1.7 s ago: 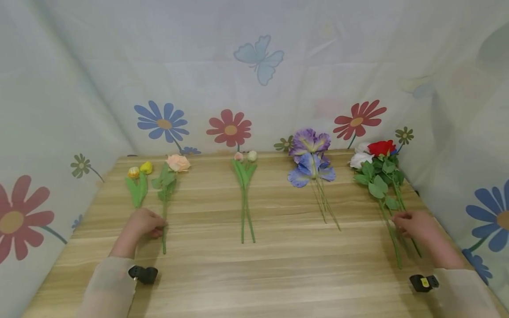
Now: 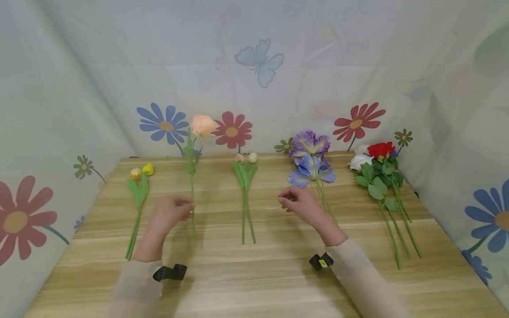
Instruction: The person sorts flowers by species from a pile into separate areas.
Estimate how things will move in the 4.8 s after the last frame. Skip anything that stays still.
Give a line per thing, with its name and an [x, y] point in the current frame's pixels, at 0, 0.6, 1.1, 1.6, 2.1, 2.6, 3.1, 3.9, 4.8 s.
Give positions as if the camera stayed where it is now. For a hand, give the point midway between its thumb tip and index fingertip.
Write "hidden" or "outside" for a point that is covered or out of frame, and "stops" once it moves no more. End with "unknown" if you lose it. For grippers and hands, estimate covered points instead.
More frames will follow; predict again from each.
peach rose: [192, 162] [223, 152] [239, 148] [244, 146] [262, 143] [310, 145] [349, 150] [377, 172] [382, 187]
left hand: [190, 203] [219, 193] [233, 191] [239, 190] [227, 191] [196, 195] [168, 201] [136, 219] [135, 230]
right hand: [273, 198] [242, 202] [236, 202] [240, 201] [264, 196] [307, 196] [346, 201] [377, 218] [383, 229]

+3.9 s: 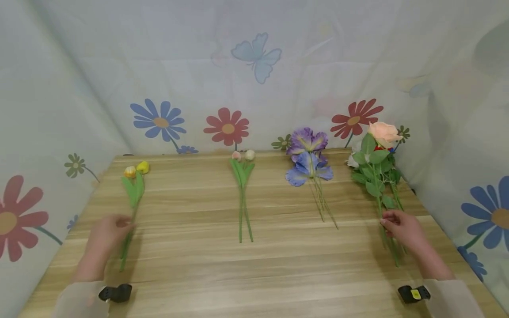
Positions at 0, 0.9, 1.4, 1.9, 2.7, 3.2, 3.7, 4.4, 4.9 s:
peach rose: [375, 170] [380, 185] stops
yellow tulip: [140, 186] [140, 186] [140, 187] [144, 179] [151, 165] [185, 159] [223, 155] [248, 157] [250, 161]
left hand: [131, 219] [130, 230] [128, 230] unknown
right hand: [374, 216] [381, 227] [381, 227] [385, 221] [338, 196] [287, 195] [251, 194] [240, 187] [243, 189]

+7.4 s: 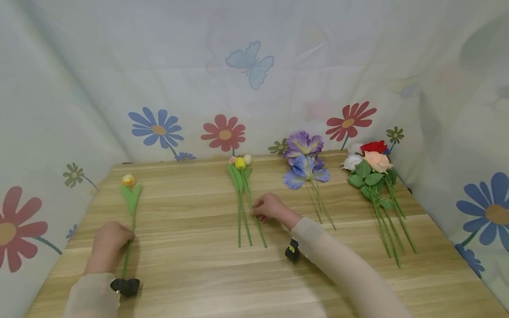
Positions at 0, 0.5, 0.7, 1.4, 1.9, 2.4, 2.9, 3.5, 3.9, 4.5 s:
orange and white tulip: [133, 208] [129, 208] [131, 206] [158, 186] [182, 177] [215, 172] [239, 166] [246, 166] [252, 169] [255, 183]
left hand: [129, 234] [127, 233] [130, 230] [156, 215] [180, 210] [210, 206] [232, 202] [239, 202] [229, 200] [198, 207]
right hand: [248, 210] [256, 202] [267, 201] [288, 198] [278, 200] [255, 200] [240, 195] [240, 192] [246, 191] [251, 199]

